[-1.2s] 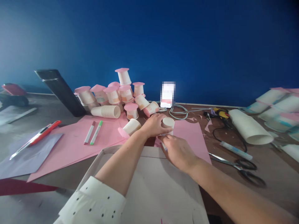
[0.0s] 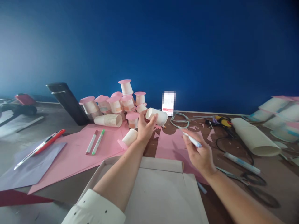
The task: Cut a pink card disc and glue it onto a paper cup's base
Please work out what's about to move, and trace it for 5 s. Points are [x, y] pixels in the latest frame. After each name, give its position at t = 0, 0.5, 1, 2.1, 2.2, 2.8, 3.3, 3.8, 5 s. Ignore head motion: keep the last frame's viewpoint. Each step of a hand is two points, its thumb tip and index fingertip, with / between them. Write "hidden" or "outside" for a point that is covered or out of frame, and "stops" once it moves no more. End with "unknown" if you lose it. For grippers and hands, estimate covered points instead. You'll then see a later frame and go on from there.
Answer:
plain white paper cup: [157, 116] [158, 126] [158, 126] [158, 126] [158, 126] [159, 126] [161, 128] [161, 128] [158, 118]
white marker with light blue end: [192, 140] [172, 141] [170, 142] [168, 144] [168, 144] [168, 145] [168, 146] [168, 146] [199, 134]
left hand: [156, 114]/[149, 111] [163, 126]/[157, 117] [163, 127]/[157, 119] [163, 127]/[155, 118] [163, 127]/[155, 118] [164, 127]/[157, 118] [165, 129]/[159, 119] [165, 129]/[160, 119] [157, 116]/[151, 113]
right hand: [184, 138]/[182, 130] [169, 141]/[166, 135] [165, 142]/[163, 138] [164, 144]/[161, 140] [164, 144]/[161, 141] [164, 145]/[161, 141] [164, 145]/[161, 141] [164, 146]/[160, 142] [194, 133]/[192, 128]

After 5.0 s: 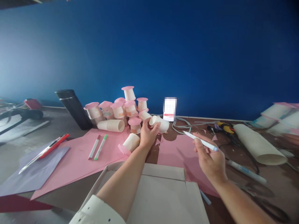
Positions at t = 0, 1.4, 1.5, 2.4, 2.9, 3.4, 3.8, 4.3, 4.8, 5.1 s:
plain white paper cup: [160, 124] [165, 128] [164, 128] [169, 127] stops
white marker with light blue end: [201, 141] [199, 178] [199, 178] [198, 142] [199, 141] [201, 148] [201, 145] [198, 143] [204, 138] [203, 137]
light blue marker cap: [206, 198] [203, 193] [203, 193] [189, 143] [183, 140] [176, 135] [179, 138] [181, 139] [193, 135] [179, 129]
left hand: [159, 122]/[153, 118] [163, 127]/[156, 120] [163, 128]/[156, 120] [186, 139]/[185, 139] [183, 134]/[182, 137] [175, 130]/[175, 133] [181, 132]/[179, 137] [184, 132]/[181, 140] [164, 140]/[164, 142] [164, 140]/[162, 142]
right hand: [196, 139]/[193, 134] [204, 193]/[183, 164] [204, 189]/[184, 165] [188, 144]/[191, 138] [192, 145]/[194, 138] [201, 149]/[193, 141] [199, 144]/[192, 140] [196, 138]/[191, 136] [205, 137]/[204, 136] [206, 135]/[207, 135]

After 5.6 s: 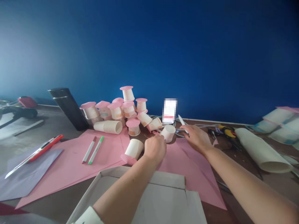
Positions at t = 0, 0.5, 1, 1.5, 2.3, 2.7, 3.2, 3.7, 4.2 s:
white marker with light blue end: [184, 124] [176, 124] [201, 134] [210, 140] [207, 140] [204, 141] [201, 141] [206, 138] [209, 138]
light blue marker cap: [178, 131] [183, 135] [189, 140] [176, 133] [179, 136] [182, 139] [182, 140] [194, 135] [199, 134]
left hand: [164, 140]/[162, 143] [165, 138]/[163, 141] [188, 145]/[186, 138] [175, 132]/[174, 132] [177, 134]/[177, 135] [180, 136]/[179, 138] [182, 138]/[179, 142] [164, 132]/[165, 137] [160, 144]/[158, 144]
right hand: [185, 132]/[180, 129] [180, 131]/[176, 130] [192, 140]/[197, 137] [220, 140]/[213, 137] [219, 137]/[211, 136] [214, 138]/[205, 137] [208, 138]/[200, 137] [207, 136]/[207, 136] [200, 139]/[199, 133]

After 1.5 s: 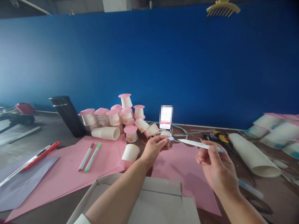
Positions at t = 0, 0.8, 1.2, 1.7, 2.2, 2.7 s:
white marker with light blue end: [201, 145] [198, 146] [196, 147] [194, 147] [199, 144] [201, 143]
light blue marker cap: [171, 139] [174, 142] [176, 145] [176, 146] [189, 141] [193, 139]
left hand: [169, 138]/[170, 138] [171, 140]/[172, 141] [174, 142]/[174, 144] [177, 144]/[174, 147] [160, 138]/[161, 143] [156, 150]/[155, 150]
right hand: [210, 146]/[204, 142] [210, 142]/[203, 142] [205, 143]/[198, 143] [201, 143]/[194, 143] [200, 142]/[201, 142] [194, 144]/[194, 138]

